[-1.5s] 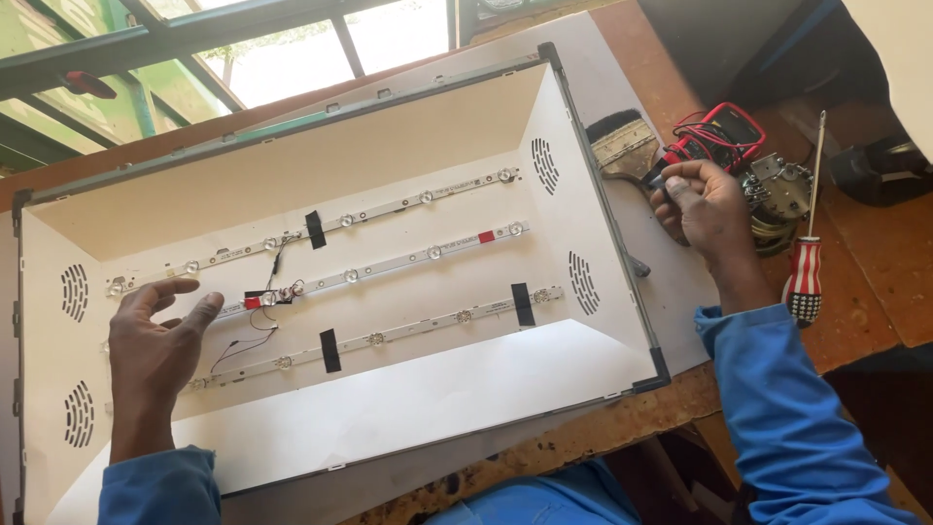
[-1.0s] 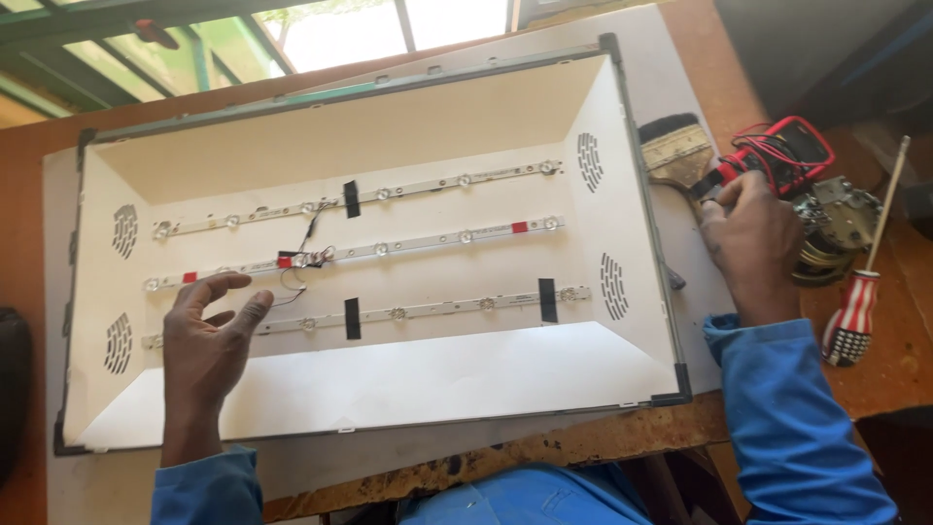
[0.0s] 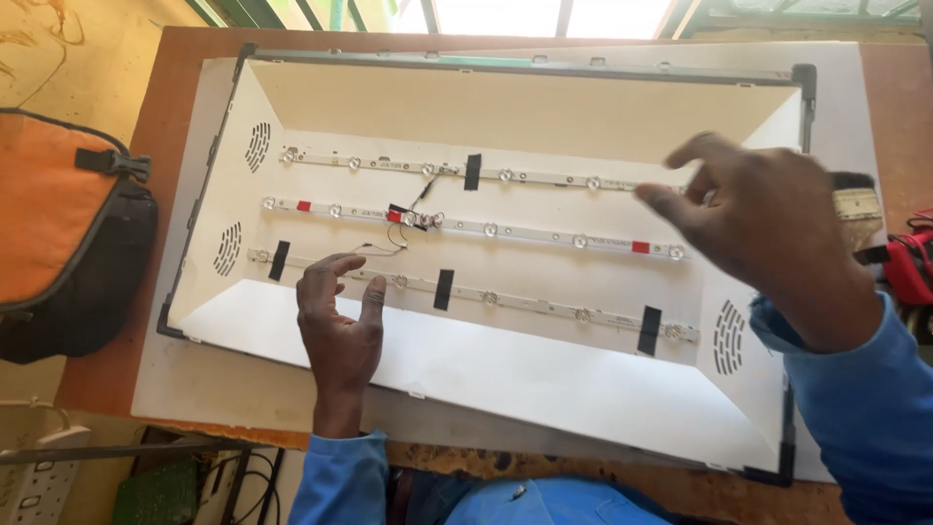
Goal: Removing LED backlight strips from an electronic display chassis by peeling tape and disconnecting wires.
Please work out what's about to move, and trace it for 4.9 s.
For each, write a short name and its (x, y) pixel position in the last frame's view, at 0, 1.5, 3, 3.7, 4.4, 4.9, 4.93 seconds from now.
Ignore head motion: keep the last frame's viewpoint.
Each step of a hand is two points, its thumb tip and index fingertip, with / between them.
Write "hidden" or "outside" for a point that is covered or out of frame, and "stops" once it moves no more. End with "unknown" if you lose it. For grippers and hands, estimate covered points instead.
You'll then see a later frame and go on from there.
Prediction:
left hand: (380, 280)/(364, 263) (395, 189)/(402, 156) (426, 178)/(451, 158) (424, 173)/(450, 158) (438, 168)/(454, 158) stops
right hand: (636, 198)/(668, 163) (461, 151)/(463, 146) (459, 169)/(460, 176) (471, 167)/(465, 161) (459, 164)/(457, 166) (462, 171)/(459, 171) (463, 171)/(459, 172)

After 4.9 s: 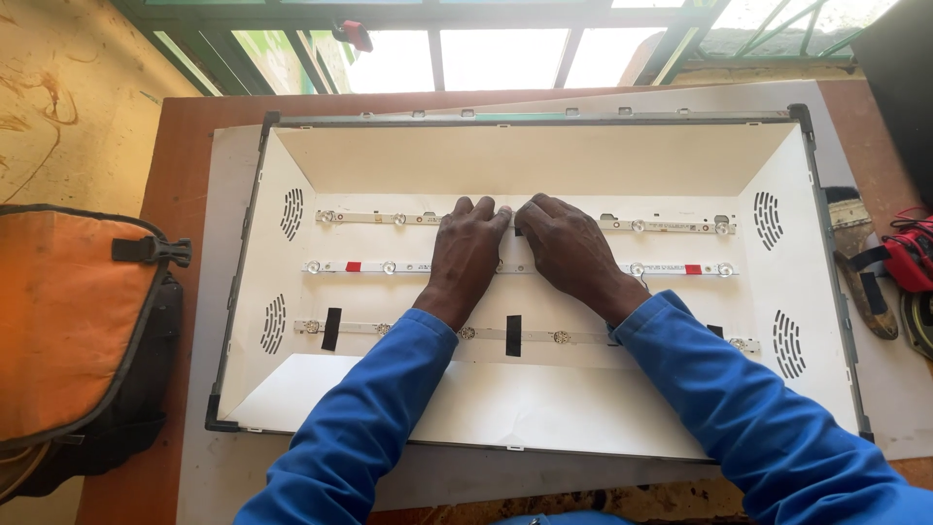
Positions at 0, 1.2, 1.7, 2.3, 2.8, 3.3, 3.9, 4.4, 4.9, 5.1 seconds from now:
black tape piece: (519, 229) (519, 228) (520, 232) (521, 235) (529, 252) (717, 240) (877, 285) (876, 283) hidden hidden
left hand: (492, 228)/(508, 214) (491, 227)/(509, 213) (491, 230)/(508, 214) (493, 228)/(509, 216) (494, 225)/(507, 217) (500, 228)/(511, 217) (511, 228)/(514, 213) (502, 274)/(503, 240) (444, 292)/(445, 277) (441, 286)/(444, 282)
right hand: (528, 226)/(522, 226) (529, 231)/(526, 234) (529, 234)/(525, 237) (532, 238)/(527, 242) (537, 245)/(533, 244) (716, 243)/(723, 219) (890, 288)/(895, 283) (876, 285)/(889, 279) (780, 262)/(789, 253) (677, 303)/(672, 261)

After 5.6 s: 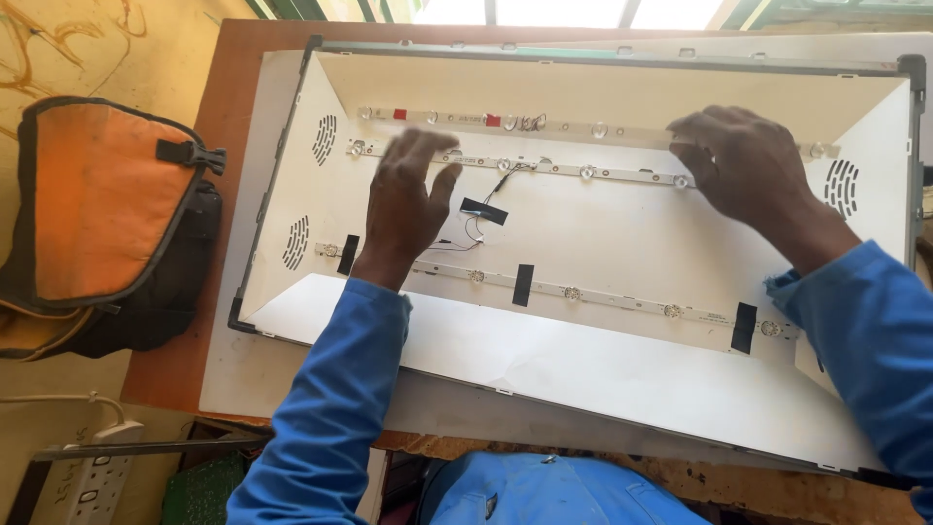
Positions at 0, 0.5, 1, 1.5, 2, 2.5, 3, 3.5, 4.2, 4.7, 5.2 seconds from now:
LED strip with red tape marks: (577, 128) (565, 148) stops
black tape piece: (484, 211) (484, 211) (480, 210) (475, 210) (470, 210) (485, 212) (495, 214) (497, 217) (519, 222) (738, 195) outside
thin wires with connector: (471, 227) (471, 227) (471, 227) (468, 229) (468, 227) (476, 228) (490, 223) (485, 213) (495, 206) (488, 207) (485, 197)
left hand: (454, 169)/(456, 154) (465, 207)/(468, 203) (460, 199)/(463, 206) (460, 195)/(462, 198) (450, 196)/(458, 179) (452, 199)/(461, 176) (502, 232)/(464, 177) (479, 216)/(476, 216) (485, 217)/(478, 216) (481, 219)/(475, 221) (489, 218)/(480, 222)
right hand: (679, 145)/(674, 136) (617, 172)/(620, 147) (487, 214)/(480, 202) (477, 206)/(467, 194) (473, 198)/(460, 194) (480, 200)/(475, 198) (503, 198)/(499, 196) (509, 207)/(507, 210) (527, 221)/(526, 219) (746, 188)/(755, 174) outside

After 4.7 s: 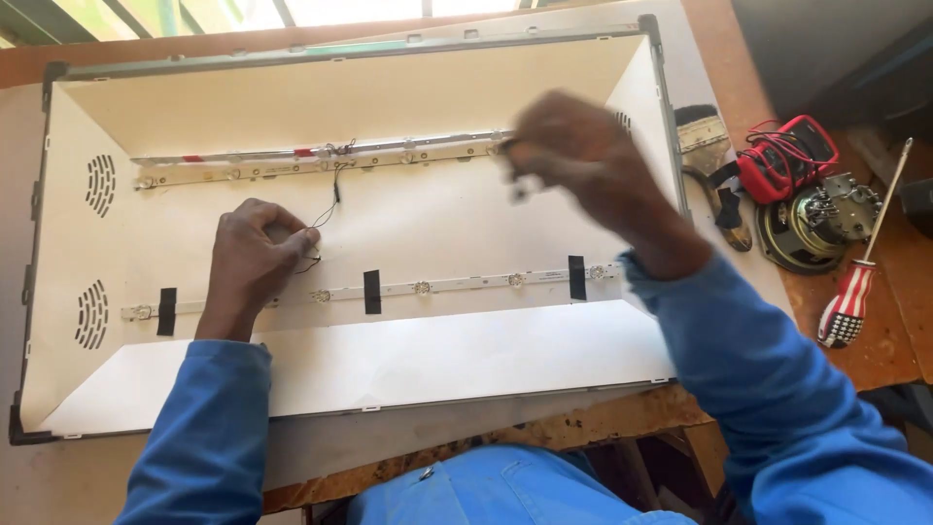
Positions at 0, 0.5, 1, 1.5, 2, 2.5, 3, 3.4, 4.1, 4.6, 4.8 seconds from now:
black tape piece: (510, 163) (716, 158) hidden hidden hidden hidden hidden hidden hidden hidden hidden
thin wires with connector: (322, 220) (316, 210) (296, 229) (289, 232) stops
left hand: (310, 235)/(304, 238) (316, 232)/(308, 238) (313, 232)/(309, 200) (381, 269)/(394, 227) (354, 285)/(363, 251) (286, 325)/(285, 289) (111, 331)/(90, 284) (111, 333)/(84, 295) (106, 331)/(77, 296) (108, 331)/(84, 297) (112, 328)/(95, 295)
right hand: (514, 155)/(520, 141) (713, 160)/(719, 157) (713, 151)/(752, 147) (490, 286)/(476, 266) (376, 286)/(359, 250) (383, 317)/(365, 283) (150, 300)/(115, 284) (139, 296)/(113, 294) (126, 301)/(100, 298) (142, 293)/(137, 294) (131, 289)/(126, 282)

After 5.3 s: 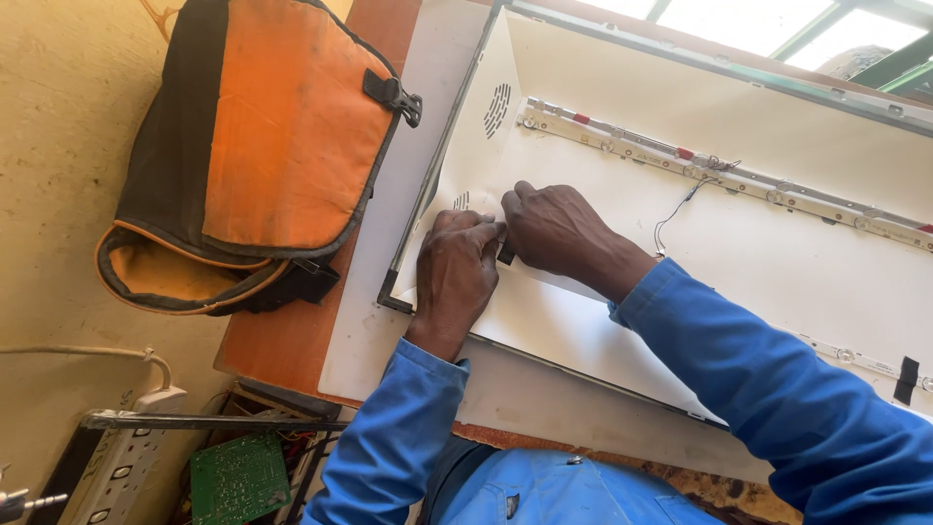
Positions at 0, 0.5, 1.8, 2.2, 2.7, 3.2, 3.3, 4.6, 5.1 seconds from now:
black tape piece: (507, 248) (510, 242) (508, 246) (510, 244) (508, 247) (514, 257) (554, 263) outside outside
left hand: (493, 240)/(505, 227) (493, 242)/(502, 225) (493, 244)/(502, 228) (492, 248)/(505, 227) (486, 257)/(504, 229) (486, 257)/(504, 228) (486, 258)/(504, 228) (893, 398)/(905, 355) (880, 387)/(890, 342)
right hand: (524, 225)/(522, 221) (522, 220)/(523, 224) (528, 258)/(529, 254) (521, 228)/(516, 223) (525, 233)/(533, 240) (542, 271)/(545, 271) (555, 276)/(555, 278) outside outside

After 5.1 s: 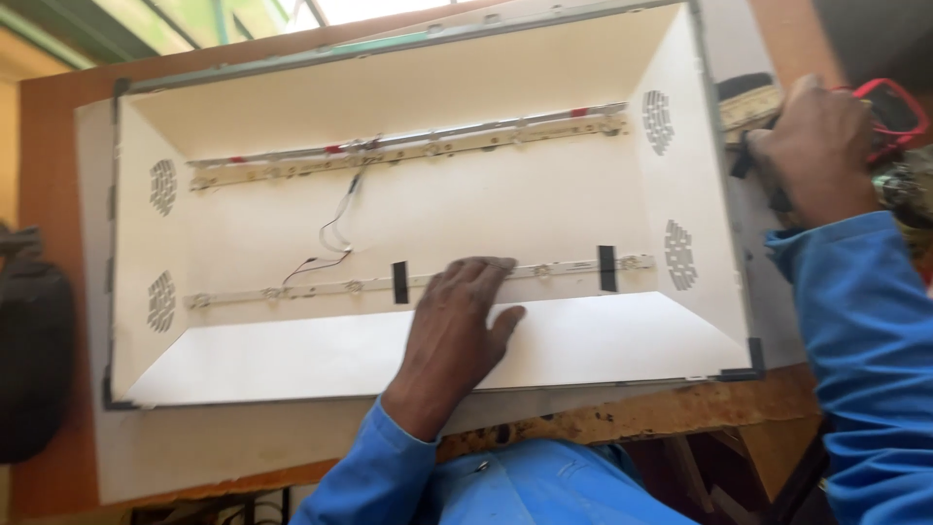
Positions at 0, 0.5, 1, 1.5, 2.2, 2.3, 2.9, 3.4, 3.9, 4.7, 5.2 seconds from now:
left hand: (515, 309)/(511, 263) (386, 286)/(388, 259) (392, 287)/(398, 273) (393, 287)/(396, 270) (385, 293)/(378, 258) (379, 295)/(377, 257) (371, 290)/(375, 258) (371, 291)/(369, 256) (370, 279)/(371, 256) (368, 266)/(380, 254) (375, 288)/(378, 255)
right hand: (746, 131)/(796, 111) (751, 138)/(826, 83) (529, 199)/(546, 169) (410, 274)/(396, 241) (392, 278)/(389, 249) (399, 273)/(398, 254) (400, 269)/(412, 267) (400, 274)/(406, 269) (401, 268)/(411, 269) (409, 296)/(416, 294) (395, 293)/(403, 291)

